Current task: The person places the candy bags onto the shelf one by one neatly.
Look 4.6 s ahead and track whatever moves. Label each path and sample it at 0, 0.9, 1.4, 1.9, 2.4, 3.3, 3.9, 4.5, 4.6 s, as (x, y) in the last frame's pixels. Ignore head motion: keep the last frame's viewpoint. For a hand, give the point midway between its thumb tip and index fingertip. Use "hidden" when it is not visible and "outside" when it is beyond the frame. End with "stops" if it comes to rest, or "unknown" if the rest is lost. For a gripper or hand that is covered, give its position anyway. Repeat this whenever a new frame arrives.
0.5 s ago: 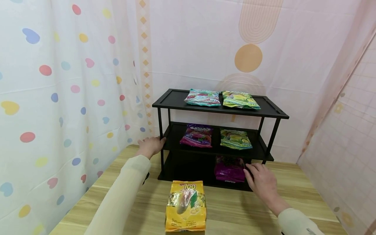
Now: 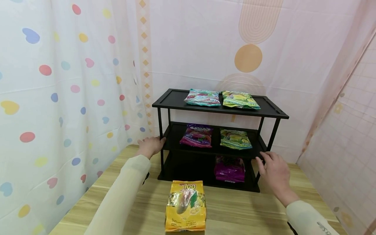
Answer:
right hand: (249, 155) (261, 147) (258, 146) stops

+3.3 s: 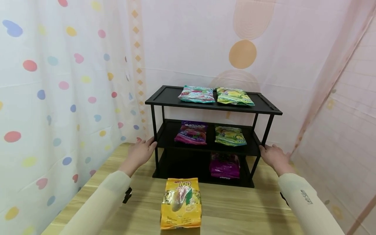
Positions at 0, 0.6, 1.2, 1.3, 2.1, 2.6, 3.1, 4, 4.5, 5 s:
yellow mango candy bag: (182, 203) (182, 203) (182, 203) (182, 203) (182, 203) (182, 203) (181, 202) (183, 198) (185, 185) (188, 178)
left hand: (147, 139) (146, 156) (150, 172) (150, 175) (158, 191) (163, 197) (166, 194) (165, 186) (168, 175) (169, 170)

